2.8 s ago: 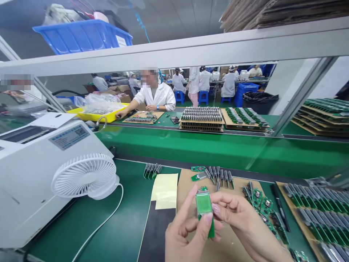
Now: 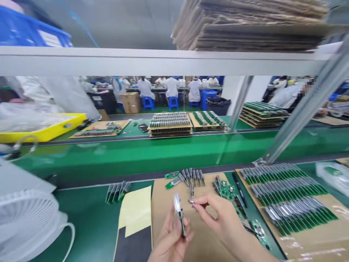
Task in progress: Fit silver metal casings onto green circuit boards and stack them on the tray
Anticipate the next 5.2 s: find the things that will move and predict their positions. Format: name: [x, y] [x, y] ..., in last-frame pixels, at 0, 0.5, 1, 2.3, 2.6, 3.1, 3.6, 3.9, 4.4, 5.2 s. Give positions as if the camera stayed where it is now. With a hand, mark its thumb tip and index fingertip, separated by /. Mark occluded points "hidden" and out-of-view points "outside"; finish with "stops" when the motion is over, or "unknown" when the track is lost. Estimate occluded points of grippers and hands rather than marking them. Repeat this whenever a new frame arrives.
silver coin cell battery: [191, 202] [180, 211] hidden hidden hidden [217, 227] hidden hidden hidden [183, 198]
green circuit board with silver display: [179, 213] [173, 219] [179, 220] [180, 225] [183, 225] [218, 228] [331, 198] [319, 194] [319, 194] hidden
green circuit board with silver display: [192, 190] [192, 190] [192, 190] [192, 190] [192, 190] [192, 190] [194, 186] [194, 185] [190, 194] [172, 212]
left hand: [181, 220]/[180, 210] [177, 227]/[170, 200] [181, 225]/[174, 198] [186, 229]/[171, 203] [187, 228]/[177, 202] unknown
right hand: [197, 204]/[192, 207] [185, 214]/[178, 217] [188, 215]/[180, 216] [184, 217]/[176, 212] [188, 217]/[186, 217] [221, 224]/[218, 231] [328, 190]/[328, 188] [317, 190]/[315, 188] [321, 188]/[322, 187] [189, 203]/[185, 207]

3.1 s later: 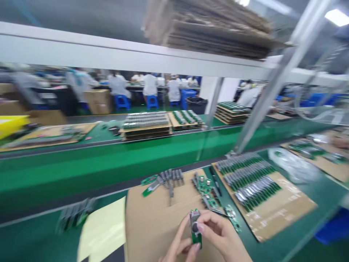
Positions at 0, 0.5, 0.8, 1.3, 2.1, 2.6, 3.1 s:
silver coin cell battery: [195, 228] hidden hidden hidden [158, 207] [156, 210] hidden
green circuit board with silver display: [196, 230] [282, 179] [275, 176] [275, 176] hidden hidden hidden
green circuit board with silver display: [171, 191] [174, 189] [174, 188] [170, 199] [140, 231] [150, 220] [141, 232]
right hand: [198, 225]/[197, 231] [280, 172]/[280, 171] [273, 173]/[272, 172] [276, 171]/[276, 170] [164, 212]/[160, 217] [163, 212]/[160, 222] [154, 221]/[143, 224]

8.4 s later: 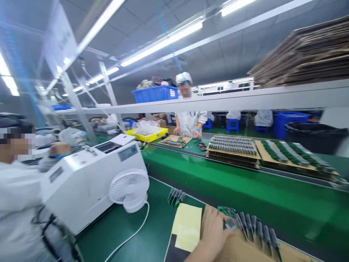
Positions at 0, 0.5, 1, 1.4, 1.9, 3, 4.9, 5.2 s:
silver coin cell battery: hidden hidden [249, 235] [247, 236] hidden [246, 240] hidden outside
green circuit board with silver display: [230, 224] [222, 226] [241, 238] [240, 240] [245, 249] [232, 235] hidden hidden
green circuit board with silver display: [227, 211] [227, 211] [227, 211] [227, 211] [227, 211] [227, 211] hidden outside
left hand: [236, 234]/[231, 224] [225, 234]/[224, 227] [240, 246]/[243, 259] [242, 248]/[236, 221] [256, 253]/[237, 220] [241, 243]/[227, 216] unknown

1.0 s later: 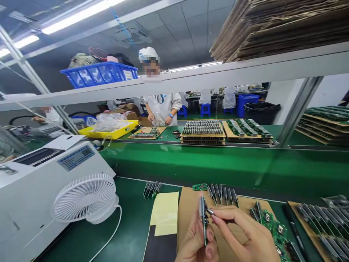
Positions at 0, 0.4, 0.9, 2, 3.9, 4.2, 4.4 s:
silver coin cell battery: [210, 212] [209, 213] hidden [208, 217] hidden [289, 237] [226, 243]
green circuit board with silver display: [203, 217] [202, 220] [205, 228] [196, 216] outside hidden hidden
green circuit board with silver display: [200, 187] [200, 187] [200, 187] [200, 187] hidden [220, 253] [218, 251]
left hand: [202, 226]/[205, 235] [203, 228]/[199, 204] [212, 230]/[200, 201] [203, 222]/[194, 199] unknown
right hand: [215, 219]/[209, 221] [215, 223]/[208, 221] [210, 223]/[199, 225] [212, 217]/[207, 223] outside [302, 246]/[294, 244] [231, 256]/[223, 254]

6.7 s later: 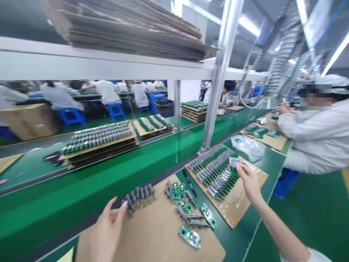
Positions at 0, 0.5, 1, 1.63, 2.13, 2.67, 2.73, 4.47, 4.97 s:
green circuit board with silver display: [234, 165] [247, 159] hidden hidden hidden hidden hidden hidden hidden
green circuit board with silver display: [126, 206] hidden hidden outside outside outside outside [248, 160] [247, 159]
right hand: [235, 164]/[231, 165] [243, 154]/[243, 152] [231, 151]/[229, 154] outside outside outside outside [245, 153]/[245, 151] [255, 146]/[256, 143]

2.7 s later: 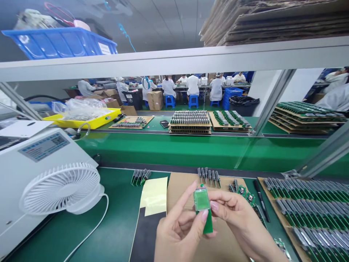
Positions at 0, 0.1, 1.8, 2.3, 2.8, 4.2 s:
silver coin cell battery: hidden hidden hidden hidden outside [221, 171]
green circuit board with silver display: [203, 208] [203, 209] outside outside hidden hidden
green circuit board with silver display: [200, 174] [200, 174] [200, 174] [200, 174] [200, 174] [209, 170]
right hand: [209, 205]/[197, 198] [210, 204]/[197, 198] outside outside outside [226, 168]/[219, 173]

